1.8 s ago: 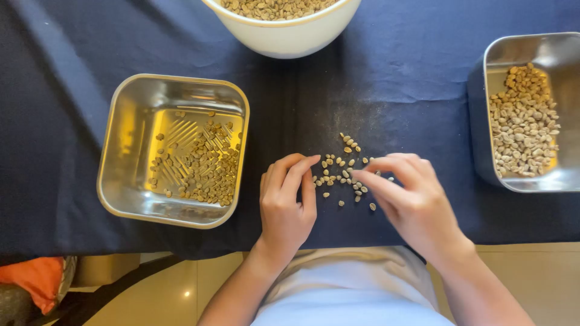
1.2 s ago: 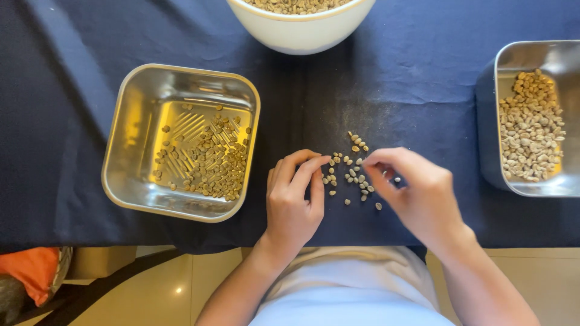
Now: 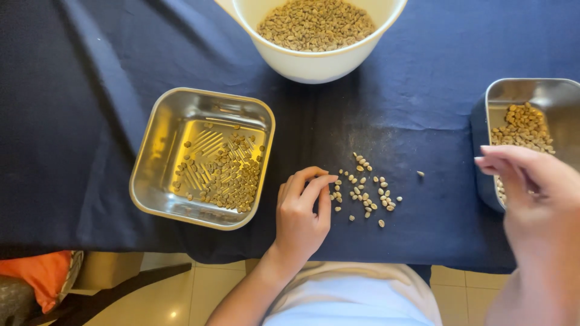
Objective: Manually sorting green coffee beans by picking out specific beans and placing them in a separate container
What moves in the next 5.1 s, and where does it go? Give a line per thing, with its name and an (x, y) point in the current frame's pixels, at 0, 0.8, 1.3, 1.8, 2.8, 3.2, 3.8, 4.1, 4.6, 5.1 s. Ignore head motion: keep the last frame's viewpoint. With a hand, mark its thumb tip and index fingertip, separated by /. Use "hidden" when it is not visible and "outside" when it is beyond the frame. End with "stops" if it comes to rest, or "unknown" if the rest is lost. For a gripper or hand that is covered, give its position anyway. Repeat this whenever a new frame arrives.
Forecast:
small cluster of green coffee beans: (364, 191) (364, 191) (364, 191) (364, 191) (375, 194) (380, 195) (374, 192) stops
green coffee bean: (420, 174) (442, 214) (442, 216) hidden hidden hidden hidden hidden hidden hidden
left hand: (323, 185)/(335, 179) (324, 185)/(336, 178) (325, 184)/(337, 179) (321, 185)/(333, 178) (362, 209)/(369, 190) (358, 203)/(363, 194) (340, 192)/(348, 183) stops
right hand: (502, 153)/(489, 150) (465, 230)/(446, 218) (466, 229)/(446, 222) unknown

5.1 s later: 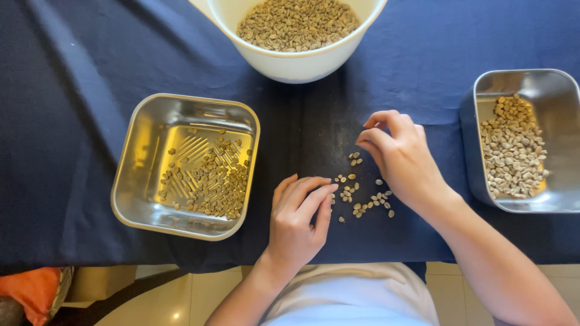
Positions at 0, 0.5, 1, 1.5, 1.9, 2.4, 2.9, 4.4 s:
right hand: (363, 141)/(367, 142) (355, 153)/(356, 154) (357, 151)/(356, 148) (363, 159)/(358, 156) (357, 176)/(355, 175) (350, 181)/(352, 180) (347, 188)/(351, 188) (378, 176)/(376, 171)

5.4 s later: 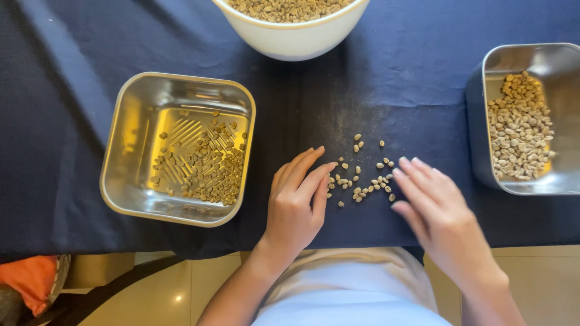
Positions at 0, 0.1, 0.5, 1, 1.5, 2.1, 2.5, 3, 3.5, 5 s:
left hand: (322, 175)/(332, 165) (323, 175)/(333, 165) (323, 174)/(333, 165) (311, 175)/(326, 166) (311, 176)/(327, 168) (344, 186)/(348, 179) (350, 196)/(352, 186) (344, 192)/(346, 184) (315, 174)/(325, 166) (316, 173)/(328, 167)
right hand: (397, 206)/(394, 173) (373, 226)/(377, 180) (358, 229)/(349, 191) (353, 215)/(340, 175) (373, 201)/(366, 165) (406, 192)/(375, 177) (406, 193)/(375, 185) (399, 178)/(376, 169) (367, 168)/(351, 166) (387, 191)/(368, 183)

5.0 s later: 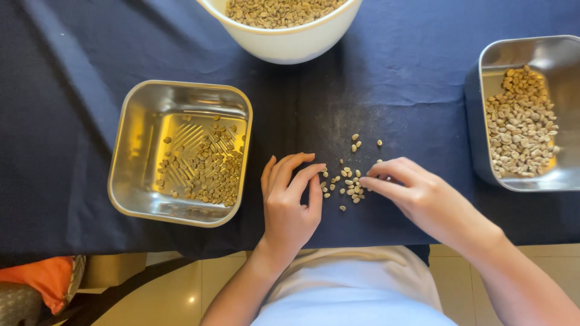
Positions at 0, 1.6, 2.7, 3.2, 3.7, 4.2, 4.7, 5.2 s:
left hand: (312, 175)/(324, 168) (316, 175)/(326, 167) (313, 179)/(324, 172) (315, 178)/(326, 171) (316, 179)/(326, 172) (329, 182)/(336, 176) (333, 188)/(341, 182) (325, 180)/(335, 172)
right hand: (384, 191)/(365, 183) (472, 266)/(453, 243) (526, 153)/(523, 152) (374, 185)/(373, 177) (374, 188)/(373, 185) (384, 200)/(365, 193) (367, 187)/(347, 178) (347, 159)/(347, 159)

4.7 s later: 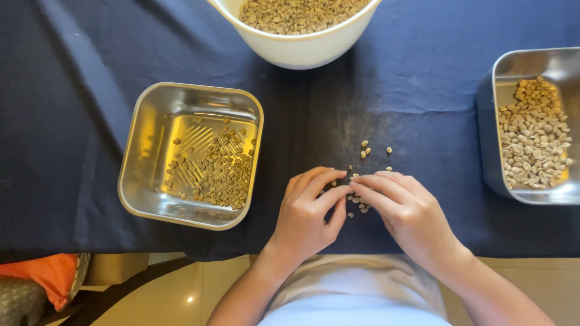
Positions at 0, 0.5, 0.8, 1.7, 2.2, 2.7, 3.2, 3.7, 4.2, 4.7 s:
left hand: (341, 195)/(349, 188) (333, 187)/(344, 179) (335, 188)/(347, 180) (334, 189)/(344, 181) (334, 188)/(345, 180) (332, 188)/(344, 180) (334, 189)/(344, 181) (334, 189)/(344, 181) (335, 189)/(345, 181) (309, 176)/(317, 170)
right hand: (374, 195)/(355, 185) (355, 166)/(355, 165) (360, 171)/(355, 170) (344, 197)/(339, 198) (343, 199)/(339, 198) (344, 198)/(340, 197) (344, 197)/(341, 196) (344, 196)/(342, 196) (345, 196)/(342, 196) (363, 171)/(362, 169)

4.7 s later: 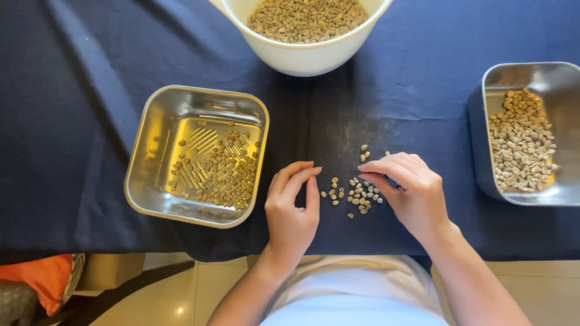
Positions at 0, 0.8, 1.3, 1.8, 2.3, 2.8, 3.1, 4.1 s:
small cluster of green coffee beans: (360, 192) (360, 192) (360, 192) (360, 192) (360, 192) (360, 192) (360, 192) (376, 196)
left hand: (311, 177)/(320, 171) (330, 191)/(322, 195) (338, 200)/(333, 191) (317, 191)/(332, 186) (325, 192)/(332, 185) (323, 191)/(330, 185) (325, 191)/(330, 176) (356, 224)/(364, 203)
right hand: (363, 173)/(362, 171) (360, 182)/(360, 178) (386, 188)/(378, 176) (371, 197)/(353, 185) (349, 193)/(345, 189) (510, 156)/(491, 145) (379, 211)/(363, 204) (442, 205)/(397, 183)

